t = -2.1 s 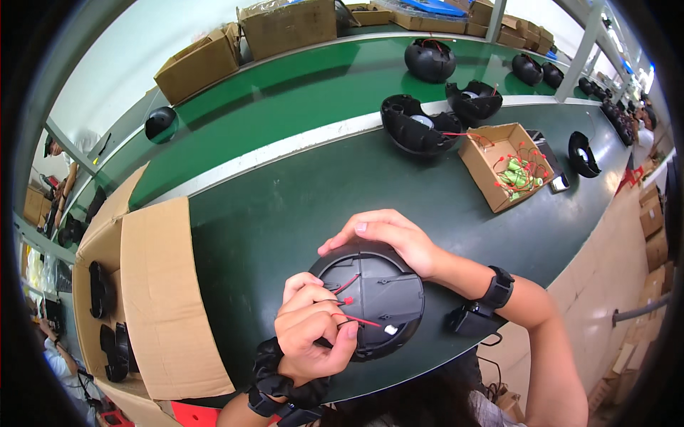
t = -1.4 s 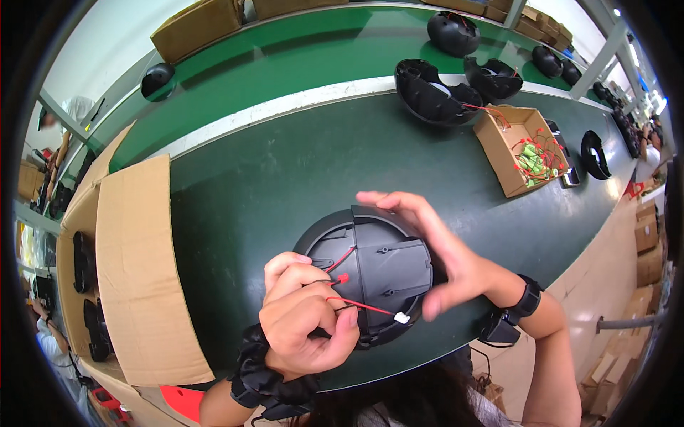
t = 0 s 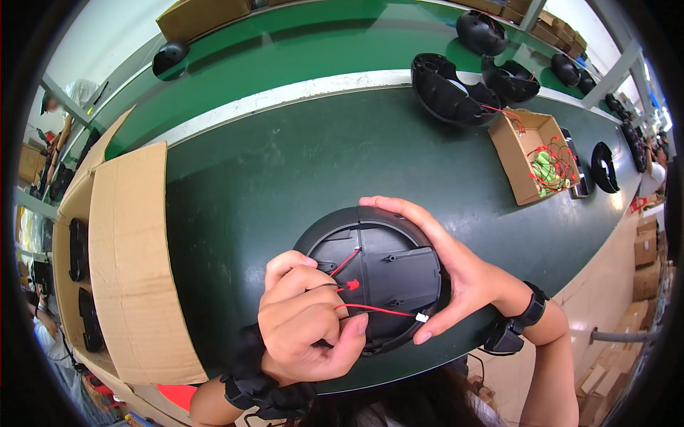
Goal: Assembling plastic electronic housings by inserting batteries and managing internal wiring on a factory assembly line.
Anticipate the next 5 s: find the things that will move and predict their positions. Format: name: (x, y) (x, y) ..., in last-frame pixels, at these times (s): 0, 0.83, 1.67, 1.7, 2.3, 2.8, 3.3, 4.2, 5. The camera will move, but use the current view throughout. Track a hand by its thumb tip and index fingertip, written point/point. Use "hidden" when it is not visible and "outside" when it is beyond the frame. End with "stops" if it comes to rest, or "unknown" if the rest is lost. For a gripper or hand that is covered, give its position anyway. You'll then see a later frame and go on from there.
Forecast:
black half shell with red wires: (332, 265) (334, 262) (335, 257) (336, 258) (333, 259) (357, 289) (364, 285) (315, 262) (352, 248)
black plastic half shell: (401, 278) (406, 277) (405, 267) (405, 268) (402, 273) (425, 297) (425, 270) (368, 225) (417, 251)
left hand: (356, 309)/(325, 341) (358, 302)/(327, 335) (353, 285)/(328, 322) (352, 285)/(329, 323) (387, 340)/(332, 337) (402, 368)/(363, 364) (406, 317)/(349, 285) (320, 177)/(287, 214) (374, 250)/(335, 284)
right hand: (415, 343)/(385, 198) (416, 343)/(390, 196) (412, 338)/(389, 188) (412, 337)/(389, 187) (409, 337)/(383, 196) (465, 293)/(362, 225) (434, 176)/(368, 196) (354, 289)/(402, 160) (425, 217)/(416, 158)

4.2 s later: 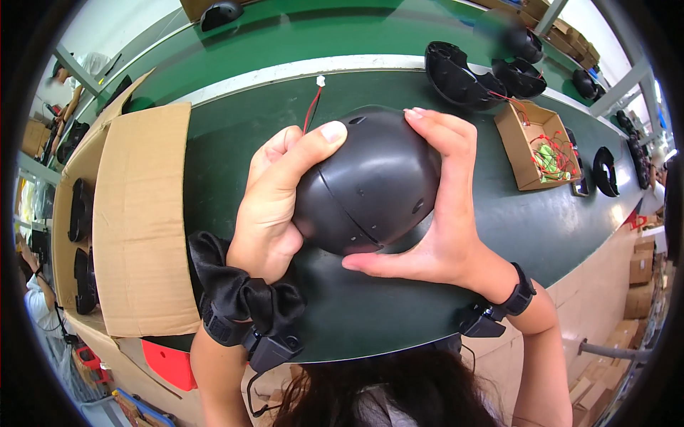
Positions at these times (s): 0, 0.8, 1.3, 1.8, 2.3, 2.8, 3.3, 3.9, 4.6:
black half shell with red wires: (326, 208) (362, 200) (369, 198) (374, 203) (372, 203) (374, 206) (375, 206) (371, 210) (376, 207)
black plastic half shell: (379, 176) (419, 214) (431, 229) (432, 228) (431, 231) (429, 235) (432, 232) (431, 223) (435, 229)
left hand: (339, 127)/(303, 162) (382, 203)/(343, 233) (385, 240)/(360, 269) (388, 253)/(369, 275) (392, 256)/(373, 275) (392, 256)/(367, 281) (384, 251)/(369, 277) (372, 206)/(355, 243) (375, 233)/(354, 263)
right hand: (359, 245)/(415, 116) (432, 177)/(426, 129) (457, 225)/(425, 154) (463, 206)/(425, 153) (450, 217)/(418, 157) (448, 210)/(418, 159) (458, 210)/(423, 155) (444, 180)/(412, 151) (454, 199)/(427, 154)

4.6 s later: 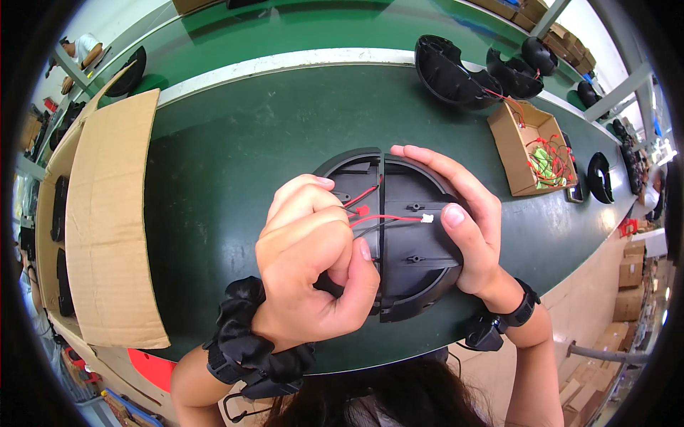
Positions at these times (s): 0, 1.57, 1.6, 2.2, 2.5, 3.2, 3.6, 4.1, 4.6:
black half shell with red wires: (353, 213) (244, 267) (244, 270) (281, 196) (325, 200) (349, 223) (346, 234) (349, 234) (360, 228)
black plastic half shell: (420, 237) (74, 191) stops
black plastic half shell: hidden (78, 291) (80, 285) hidden (430, 210) (428, 234) (426, 238) (425, 244) (428, 245)
left hand: (351, 243)/(326, 277) (312, 163)/(309, 175) (311, 163)/(308, 174) (314, 131)/(297, 157) (333, 173)/(305, 198) (364, 256)/(339, 288) (370, 272)/(347, 297) (369, 278)/(352, 296) (369, 269)/(343, 294)
right hand: (443, 207)/(414, 154) (83, 265)/(67, 259) (96, 269)/(81, 264) unknown

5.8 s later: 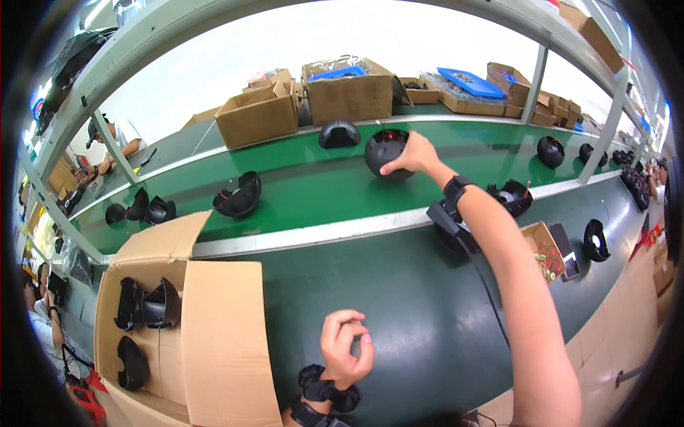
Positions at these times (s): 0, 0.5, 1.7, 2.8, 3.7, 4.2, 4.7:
black half shell with red wires: (377, 153) (406, 153) stops
black plastic half shell: (401, 153) (431, 150) stops
black notched half shell: (339, 133) (339, 133) (296, 280) (301, 268) stops
black half shell with red wires: (237, 195) (237, 195) (237, 195) (391, 335) (375, 335) (351, 374) (373, 343)
left hand: (365, 334)/(365, 332) (376, 338)/(372, 336) (381, 330)/(375, 330) (404, 364)/(396, 342) (402, 372)/(395, 344) (394, 379)/(396, 355) (406, 381)/(388, 375)
right hand: (385, 173)/(412, 140) (339, 103)/(353, 82) (330, 295)/(289, 253) (419, 329)/(420, 325) (431, 354)/(425, 345) (407, 354)/(423, 346) (547, 224)/(543, 218)

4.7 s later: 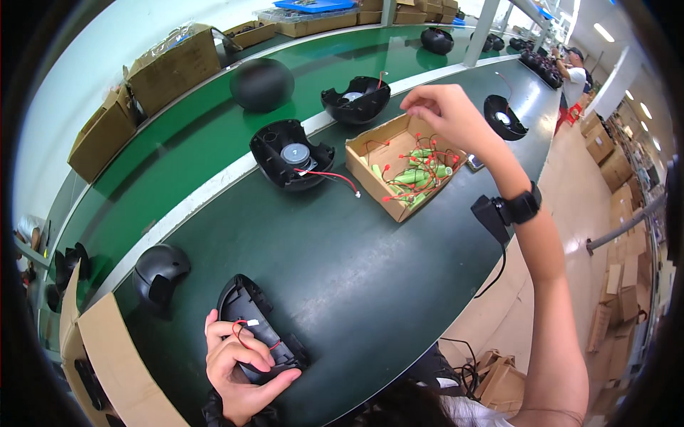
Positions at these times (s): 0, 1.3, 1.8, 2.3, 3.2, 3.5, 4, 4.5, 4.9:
black half shell with red wires: (260, 326) (262, 327) (262, 326) (257, 329) (249, 335) (261, 334) (267, 334) (272, 338) (274, 337)
green battery with wires: hidden (434, 112) (429, 160) (471, 104) (280, 276) (279, 283) (284, 293) (287, 305) (291, 307)
right hand: (416, 113)/(408, 108) (445, 110)/(444, 92) (434, 171)/(428, 158) (476, 95)/(470, 82) (291, 274)/(283, 269) (285, 279)/(295, 275) (291, 287)/(304, 288) (292, 301)/(298, 307) (292, 306)/(298, 306)

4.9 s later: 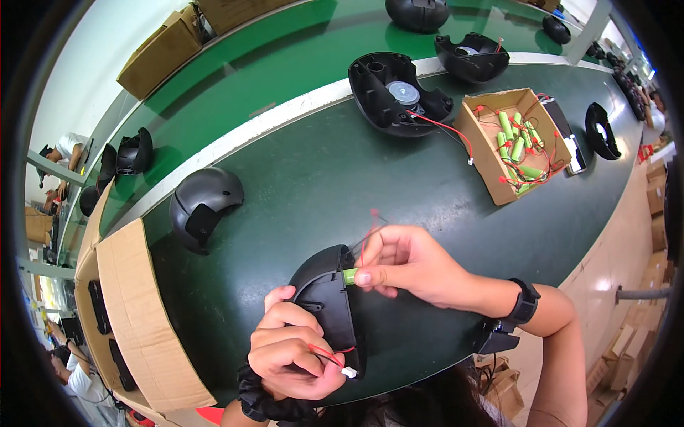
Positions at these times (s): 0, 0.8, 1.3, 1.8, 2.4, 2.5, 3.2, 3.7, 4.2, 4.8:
black half shell with red wires: (325, 307) (326, 318) (301, 304) (291, 299) (285, 292) (283, 297) (307, 307) (308, 312) stops
green battery with wires: (354, 276) (354, 288) (311, 266) (297, 259) (294, 252) (293, 257) (331, 276) (333, 274) stops
left hand: (342, 348)/(312, 372) (328, 345)/(297, 365) (321, 325)/(309, 353) (313, 311)/(301, 339) (292, 305)/(283, 335) (289, 307)/(280, 337) (337, 340)/(316, 365) (324, 337)/(306, 363) stops
right hand: (357, 276)/(362, 276) (356, 295)/(325, 260) (359, 141)/(359, 92) (210, 195)/(197, 173) (346, 247)/(344, 230) (344, 267)/(333, 257) (346, 345)/(334, 324) (342, 286)/(303, 260) (338, 286)/(306, 260) (342, 285)/(313, 261)

